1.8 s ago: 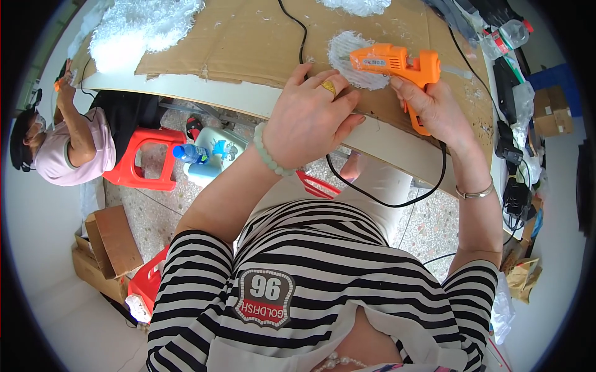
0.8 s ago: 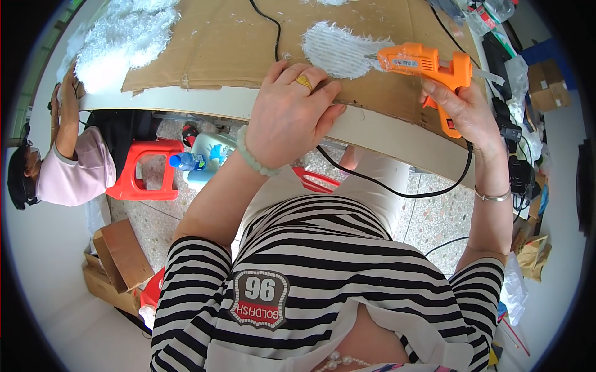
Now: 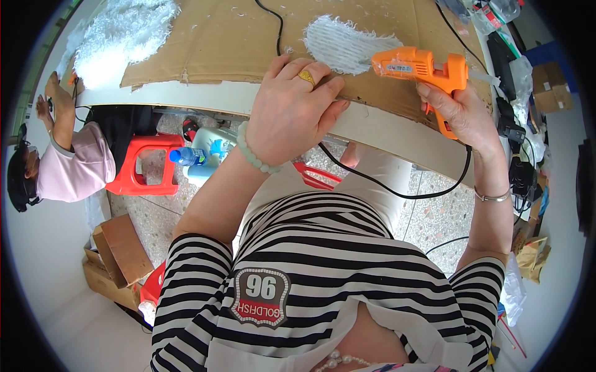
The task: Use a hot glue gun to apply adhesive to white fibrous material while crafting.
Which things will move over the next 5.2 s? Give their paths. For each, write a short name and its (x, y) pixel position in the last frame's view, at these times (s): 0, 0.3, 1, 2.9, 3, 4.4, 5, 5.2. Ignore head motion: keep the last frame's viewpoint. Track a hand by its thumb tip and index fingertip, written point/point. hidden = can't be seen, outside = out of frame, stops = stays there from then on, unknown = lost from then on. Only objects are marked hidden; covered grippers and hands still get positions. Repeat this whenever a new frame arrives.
orange hot glue gun: (433, 72) (432, 73) (416, 70) (419, 39) (423, 37) (423, 30) (422, 29) (425, 26)
white furry fabric piece: (346, 46) (346, 46) (346, 46) (346, 46) (346, 46) (367, 46) (352, 43) (352, 43)
right hand: (421, 87)/(419, 85) (419, 91)/(418, 88) (405, 88)/(404, 85) (409, 48)/(402, 60) (415, 43)/(405, 57) (410, 28)/(392, 37) (411, 28)/(393, 38) (415, 28)/(394, 34)

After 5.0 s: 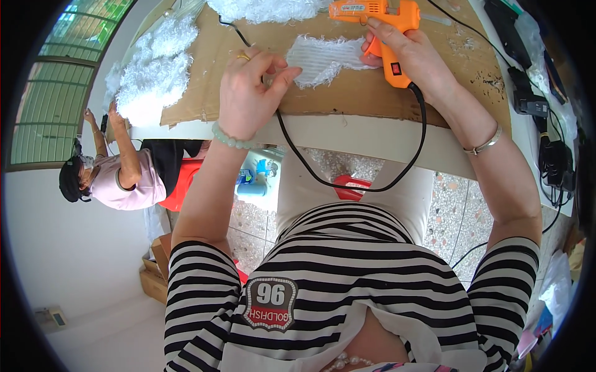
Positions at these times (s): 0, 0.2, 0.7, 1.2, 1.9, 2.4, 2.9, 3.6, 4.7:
left hand: (294, 76)/(282, 68) (299, 90)/(294, 76) (309, 68)/(309, 65) (308, 96)/(301, 81) (306, 111)/(297, 88) (293, 81)/(285, 51) (319, 99)/(316, 62) (306, 77)/(312, 43) (261, 51)/(272, 15)

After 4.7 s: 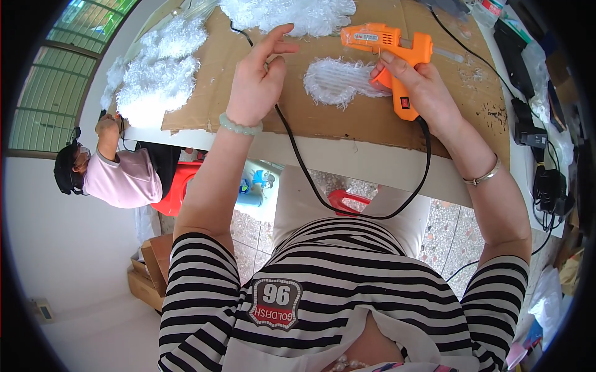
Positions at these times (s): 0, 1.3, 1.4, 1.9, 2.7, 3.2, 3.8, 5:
orange hot glue gun: (398, 47) (488, 59) (490, 77) (494, 99) (456, 95) (453, 91) (457, 96) (456, 102)
white furry fabric piece: (343, 80) (343, 80) (357, 82) (362, 84) (368, 85) (368, 85) (368, 86) (351, 86)
left hand: (278, 66)/(293, 30) (329, 60)/(360, 31) (345, 70)/(373, 48) (350, 76)/(387, 61) (356, 71)/(390, 54) (362, 74)/(389, 55) (366, 76)/(386, 66) (358, 70)/(377, 47)
right hand: (387, 52)/(376, 68) (482, 53)/(461, 53) (487, 71)/(465, 68) (493, 95)/(471, 89) (441, 100)/(436, 107) (437, 97)/(437, 109) (442, 106)/(444, 115) (439, 117)/(441, 114)

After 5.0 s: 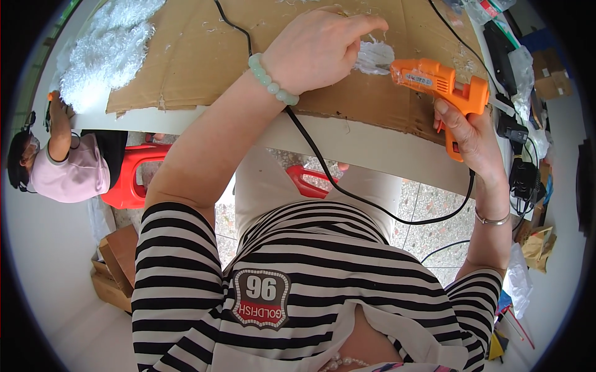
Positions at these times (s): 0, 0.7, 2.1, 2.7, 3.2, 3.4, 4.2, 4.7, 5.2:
orange hot glue gun: (454, 90) (434, 79) (488, 61) (492, 68) (491, 66) (491, 65) (502, 72) (499, 70) (497, 69)
white furry fabric piece: (367, 58) (356, 59) (359, 50) (368, 51) (352, 42) (353, 41) (358, 39) (352, 51) (353, 53)
left hand: (355, 41)/(384, 20) (353, 41)/(387, 21) (344, 53)/(347, 50) (369, 60)/(362, 52) (350, 48)/(349, 38) (353, 43)/(364, 20) (370, 48)/(370, 41) (361, 41)/(356, 38) (356, 43)/(362, 44)
right hand: (437, 103)/(434, 98) (415, 94)/(418, 94) (482, 56)/(468, 63) (488, 60)/(473, 62) (486, 60)/(469, 63) (486, 61)/(468, 64) (500, 66)/(485, 63) (498, 65)/(481, 61) (497, 65)/(481, 54)

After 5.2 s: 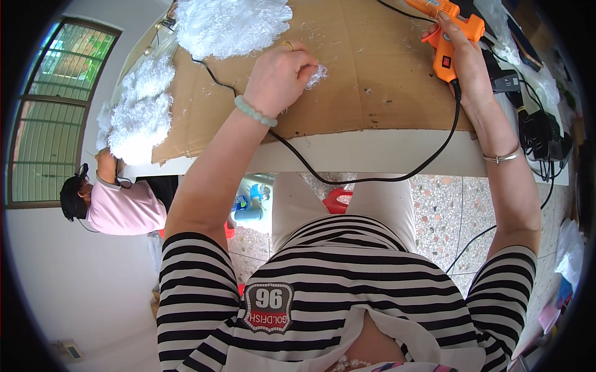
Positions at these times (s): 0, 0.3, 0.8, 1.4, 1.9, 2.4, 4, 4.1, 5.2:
white furry fabric piece: (315, 76) (313, 73) (312, 75) (300, 80) (285, 84) (287, 83) (298, 81) (299, 81) (152, 126)
left hand: (310, 68)/(315, 66) (294, 77)/(305, 72) (292, 73)/(317, 49) (283, 63)/(301, 56) (227, 73)/(224, 75) (275, 100)/(266, 72) (265, 82)/(259, 72) (266, 82)/(259, 72) (139, 112)/(138, 110)

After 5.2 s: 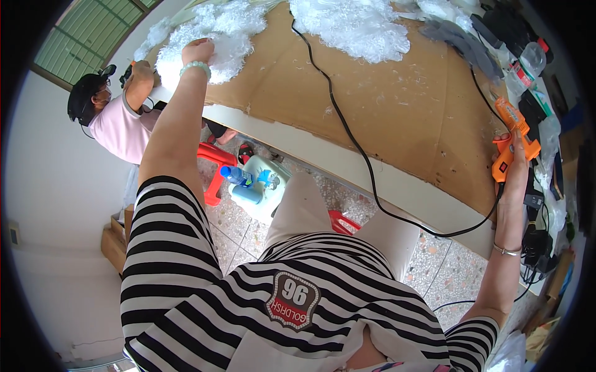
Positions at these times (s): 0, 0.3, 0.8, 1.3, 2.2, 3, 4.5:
white furry fabric piece: hidden hidden hidden hidden hidden (419, 115) (405, 119)
left hand: (209, 41)/(208, 39) (206, 30)/(200, 29) (353, 27)/(352, 19) outside (498, 17)/(501, 19) (370, 114)/(408, 127) (371, 105)/(386, 95)

